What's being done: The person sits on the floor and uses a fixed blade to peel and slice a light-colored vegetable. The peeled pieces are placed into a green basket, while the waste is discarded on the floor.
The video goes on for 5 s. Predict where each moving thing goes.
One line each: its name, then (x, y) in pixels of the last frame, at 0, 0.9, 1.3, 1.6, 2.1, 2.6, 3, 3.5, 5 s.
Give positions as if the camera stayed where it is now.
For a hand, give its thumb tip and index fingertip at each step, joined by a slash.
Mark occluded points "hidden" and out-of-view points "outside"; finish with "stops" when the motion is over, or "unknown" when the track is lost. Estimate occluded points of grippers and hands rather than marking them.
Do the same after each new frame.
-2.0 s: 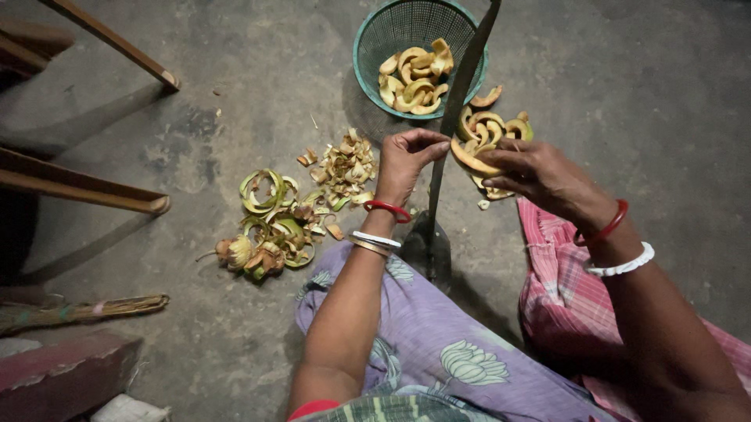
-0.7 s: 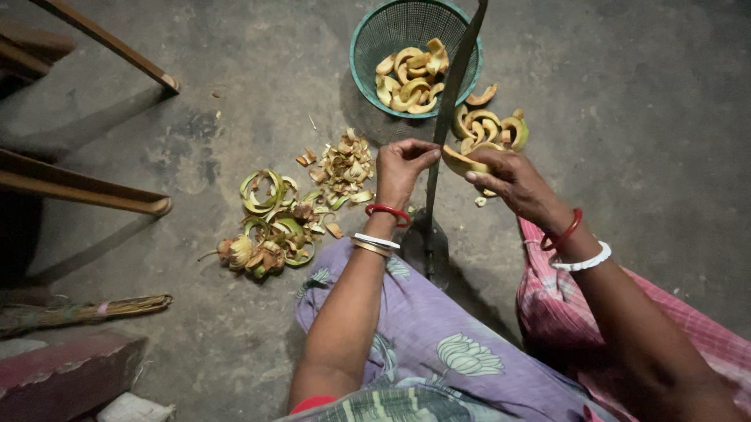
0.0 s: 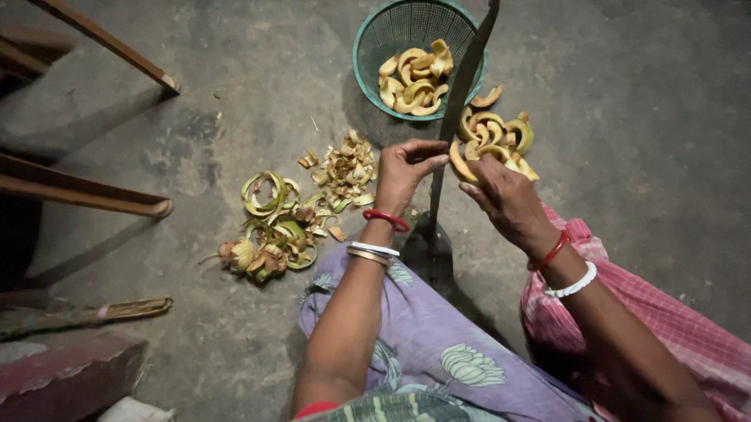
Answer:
curved pale vegetable slice: (460, 165) (460, 150) (459, 141) (460, 143) (469, 142) (478, 158) (479, 158) (480, 162) (463, 140)
right hand: (463, 189)/(470, 170) (451, 175)/(465, 161) (448, 167)/(466, 159) (447, 165)/(468, 161) (467, 148)/(468, 159) (495, 169)/(475, 160) (488, 176)/(482, 156) (488, 179)/(480, 160) (451, 158)/(466, 143)

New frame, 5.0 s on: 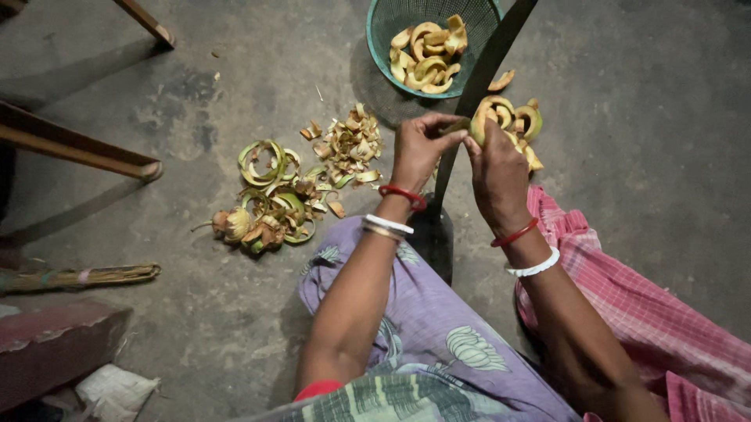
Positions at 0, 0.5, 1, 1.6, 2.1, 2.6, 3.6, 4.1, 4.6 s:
curved pale vegetable slice: (479, 122) (478, 121) (494, 128) (488, 131) (495, 119) (482, 125) (470, 134) (479, 136) (477, 131)
left hand: (464, 135)/(463, 122) (461, 130)/(461, 125) (439, 130)/(445, 118) (482, 157)/(478, 127) (470, 147)/(470, 133) (461, 143)/(461, 132) (457, 140)/(458, 130) (468, 146)/(467, 136) (464, 137)/(465, 127)
right hand: (466, 139)/(483, 125) (462, 134)/(482, 129) (522, 130)/(484, 126) (506, 146)/(491, 111) (485, 142)/(480, 126) (474, 144)/(470, 137) (479, 125)/(480, 102) (490, 122)/(487, 109) (486, 115)/(503, 90)

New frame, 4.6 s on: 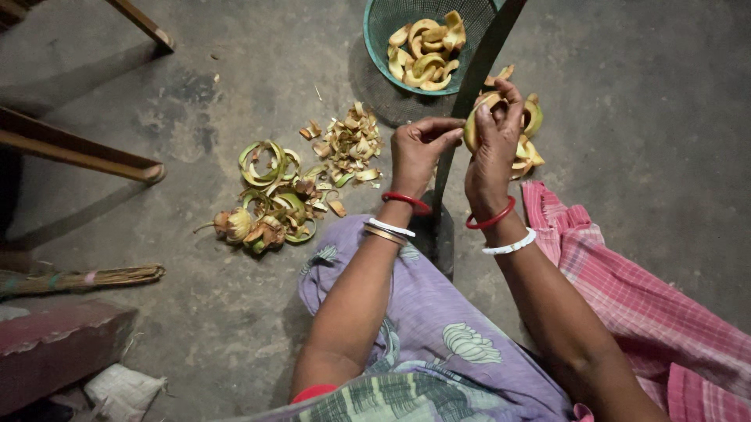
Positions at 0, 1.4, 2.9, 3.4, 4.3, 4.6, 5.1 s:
curved pale vegetable slice: (473, 127) (472, 142) (463, 119) (478, 136) (417, 52) stops
left hand: (461, 133)/(462, 123) (463, 144)/(464, 124) (442, 129)/(447, 110) (430, 143)/(427, 136) (424, 182)/(419, 176) (418, 190)/(417, 189) (418, 190)/(420, 188)
right hand: (482, 109)/(499, 84) (486, 118)/(479, 100) (466, 104)/(462, 99) (497, 112)/(478, 102) (570, 144)/(567, 131) (537, 142)/(538, 130) (487, 117)/(489, 107)

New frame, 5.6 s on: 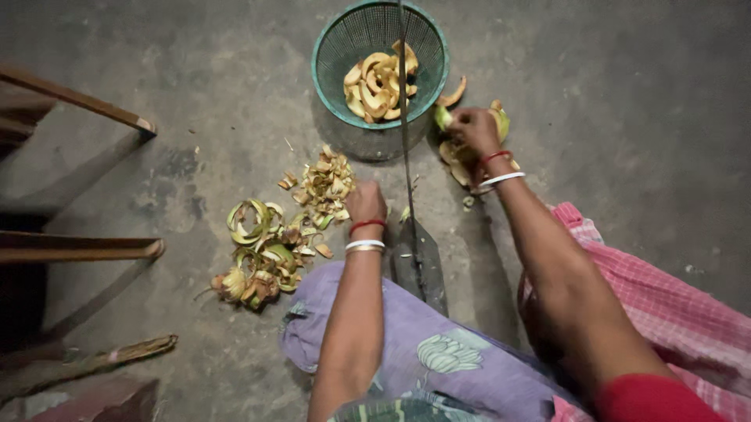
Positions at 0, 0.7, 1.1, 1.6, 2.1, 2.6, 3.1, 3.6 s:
curved green-skinned vegetable slice: (444, 118) (498, 129) (431, 176) (425, 180) (412, 167) (412, 164) (409, 165) (406, 168)
left hand: (371, 194)/(371, 194) (385, 175)/(381, 172) (417, 211)/(415, 182) (425, 206)/(405, 193) (409, 192)/(399, 149) (406, 187)/(413, 150) (401, 187)/(411, 149) (397, 191)/(409, 154)
right hand: (453, 122)/(455, 124) (503, 158)/(481, 131) (432, 195)/(421, 177) (437, 155)/(427, 149) (429, 136)/(423, 143) (430, 131)/(427, 149) (431, 140)/(424, 140) (430, 149)/(423, 148)

